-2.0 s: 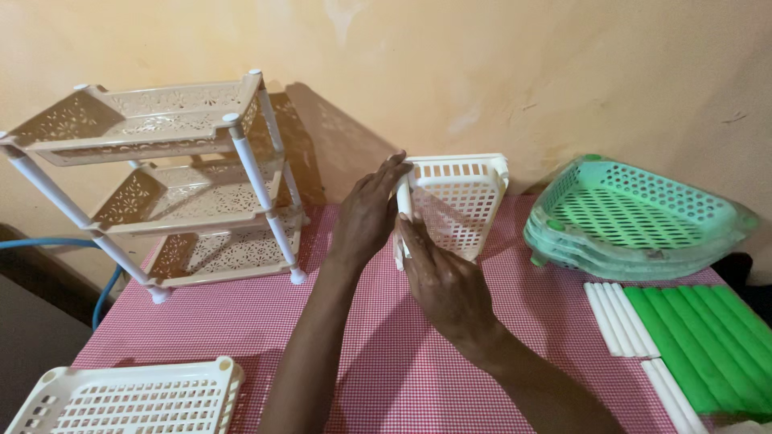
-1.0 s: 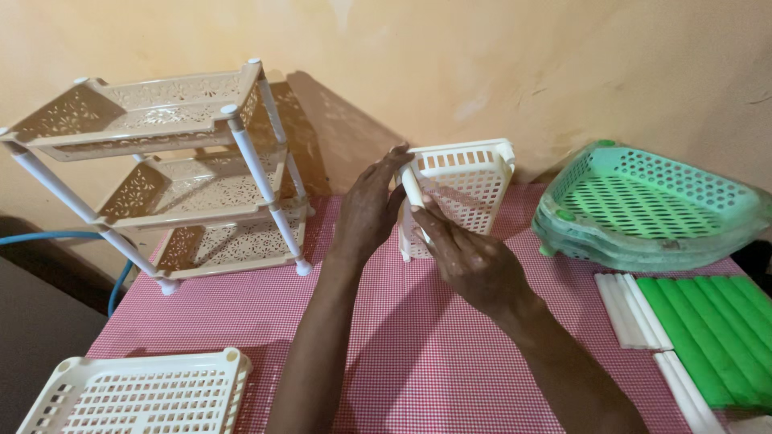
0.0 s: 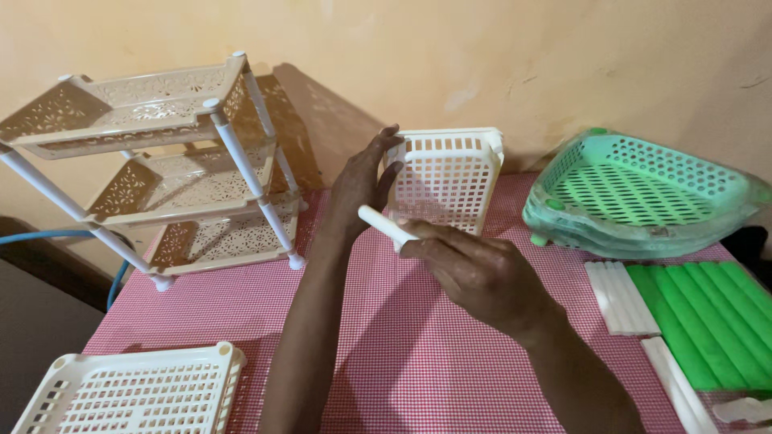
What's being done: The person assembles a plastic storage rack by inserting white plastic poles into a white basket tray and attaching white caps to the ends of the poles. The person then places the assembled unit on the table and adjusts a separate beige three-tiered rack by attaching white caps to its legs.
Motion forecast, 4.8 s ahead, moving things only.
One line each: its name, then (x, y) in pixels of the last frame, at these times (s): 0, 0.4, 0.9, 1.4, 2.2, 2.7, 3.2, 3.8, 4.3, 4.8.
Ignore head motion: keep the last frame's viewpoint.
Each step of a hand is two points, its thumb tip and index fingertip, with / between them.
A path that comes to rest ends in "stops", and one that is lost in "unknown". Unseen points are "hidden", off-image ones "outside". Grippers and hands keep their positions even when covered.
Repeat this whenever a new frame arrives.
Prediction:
white plastic pole: (391, 229) (461, 199) (452, 211) (459, 271) (452, 303) (454, 304) (456, 303) (456, 303) (446, 305) (444, 317)
left hand: (401, 167)/(397, 141) (411, 182)/(402, 147) (374, 196)/(390, 181) (411, 282)/(406, 259) (408, 311)/(403, 292) (408, 313)/(405, 294) (410, 316)/(408, 296) (416, 316)/(411, 297) (408, 307)/(407, 291) (448, 336)/(451, 320)
right hand: (421, 252)/(408, 245) (486, 225)/(494, 195) (483, 229)/(491, 213) (502, 289)/(502, 260) (497, 311)/(498, 293) (499, 312)/(500, 294) (502, 311)/(502, 293) (503, 310)/(502, 294) (491, 319)/(488, 299) (463, 360)/(455, 339)

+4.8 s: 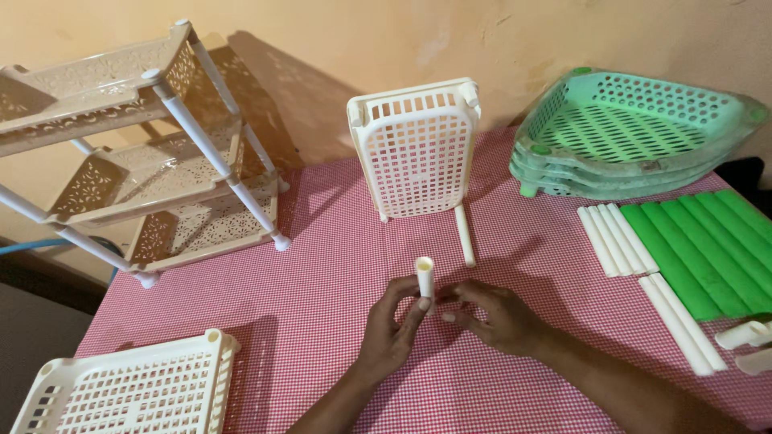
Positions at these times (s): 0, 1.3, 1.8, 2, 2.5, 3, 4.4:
white plastic pole: (426, 281) (439, 269) (438, 269) (438, 267) (435, 270) (434, 313) (439, 278)
left hand: (430, 300)/(432, 283) (396, 285)/(395, 267) (394, 285)/(392, 267) (394, 284)/(392, 267) (404, 286)/(399, 264) (436, 321)/(440, 292) (412, 291)/(403, 276)
right hand: (449, 322)/(440, 302) (484, 273)/(480, 256) (485, 271)/(481, 253) (486, 270)/(480, 255) (485, 273)/(478, 258) (470, 288)/(457, 280) (492, 276)/(485, 264)

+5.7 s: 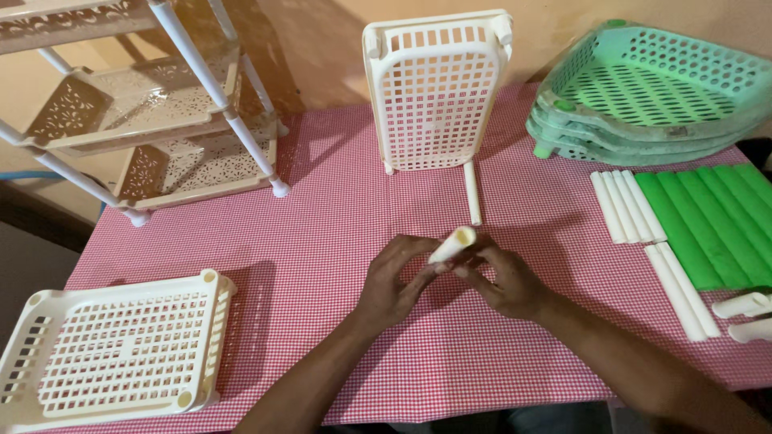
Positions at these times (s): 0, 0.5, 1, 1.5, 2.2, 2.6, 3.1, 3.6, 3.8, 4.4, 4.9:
white plastic pole: (451, 247) (445, 234) (441, 232) (435, 233) (460, 242) (630, 282) (674, 301) (654, 312) (660, 313) (664, 296) (652, 281)
left hand: (444, 270)/(443, 244) (429, 250)/(421, 227) (426, 247)/(409, 228) (422, 244)/(394, 217) (459, 248)/(431, 197) (638, 291)/(613, 230) (670, 296)/(654, 240) (650, 314)/(641, 286) (640, 316)/(652, 289) (649, 313)/(658, 279) (649, 302)/(663, 274)
right hand: (457, 273)/(451, 256) (485, 236)/(481, 218) (483, 237)/(480, 221) (477, 244)/(474, 231) (495, 288)/(509, 278) (649, 329)/(659, 305) (684, 345)/(706, 333) (661, 356)/(689, 361) (683, 366)/(688, 374) (686, 354)/(675, 358) (687, 344)/(686, 351)

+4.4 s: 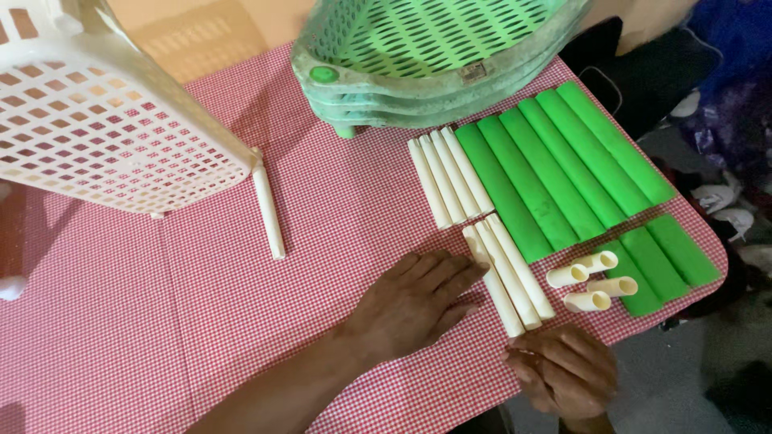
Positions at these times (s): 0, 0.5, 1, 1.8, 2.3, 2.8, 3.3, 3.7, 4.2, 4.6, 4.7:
white plastic basket tray: (106, 121) (106, 121) (106, 121) (106, 121) (64, 131) (17, 215) (1, 270) (8, 275) (74, 239) (79, 235) (80, 232)
white plastic pole: (493, 282) (479, 271) stops
white plastic pole: (268, 212) (268, 212) (268, 212) (247, 207) (234, 204) (192, 166) (146, 205) (186, 203) (197, 177) (174, 236) (168, 236)
left hand: (474, 317)/(481, 267) (473, 303)/(482, 263) (397, 333)/(376, 260) (173, 307)/(107, 266) (134, 264)/(34, 251) (18, 281)/outside outside (104, 252)/(47, 206) (189, 184)/(162, 121) (179, 174)/(156, 118) (176, 172)/(161, 120)
right hand: (516, 354)/(514, 351) (517, 341)/(523, 341) (402, 387)/(428, 307) (209, 252)/(208, 196) (225, 233)/(218, 186) (189, 203)/(150, 158) (127, 249)/(96, 197) (160, 250)/(150, 182) (194, 239)/(190, 176) (167, 298)/(159, 234) (161, 300)/(159, 238)

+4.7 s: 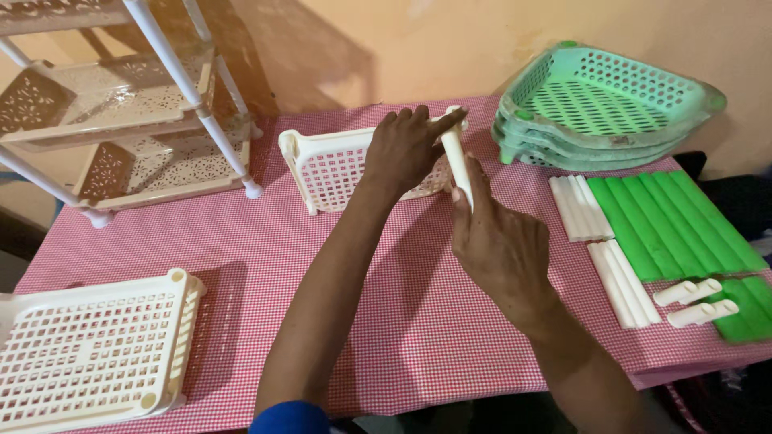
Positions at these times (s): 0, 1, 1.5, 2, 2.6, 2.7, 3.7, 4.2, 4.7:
white plastic basket tray: (368, 162) (381, 228) (381, 228) (381, 229) (389, 230) stops
white plastic pole: (457, 170) (416, 193) (400, 201) (395, 203) (394, 199) (393, 196) (382, 193) stops
left hand: (446, 142)/(461, 110) (416, 262)/(421, 249) (422, 279)/(416, 257) (425, 279)/(422, 251) (369, 227)/(350, 186) (364, 219)/(357, 191) (344, 214)/(335, 195) stops
right hand: (459, 199)/(476, 163) (424, 207)/(438, 192) (413, 215)/(418, 193) (412, 217)/(410, 195) (417, 208)/(414, 188) (415, 211)/(412, 189) (424, 200)/(430, 181) (428, 200)/(435, 184) (429, 200)/(436, 192)

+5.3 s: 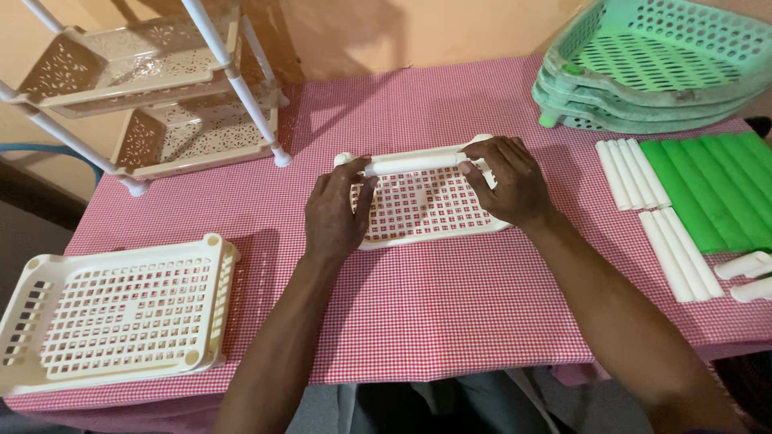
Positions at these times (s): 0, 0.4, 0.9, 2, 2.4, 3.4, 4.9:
white plastic pole: (414, 164) (415, 166) (414, 167) (414, 174) (419, 176) (446, 202) (428, 189)
left hand: (374, 184)/(364, 162) (375, 185)/(364, 165) (373, 185)/(363, 165) (371, 191)/(362, 178) (380, 198)/(371, 189) (447, 268)/(446, 233) (404, 211)/(400, 189)
right hand: (463, 164)/(470, 158) (463, 166)/(471, 160) (461, 171)/(467, 162) (463, 173)/(469, 167) (461, 174)/(465, 149) (456, 187)/(455, 157) (468, 181)/(479, 173)

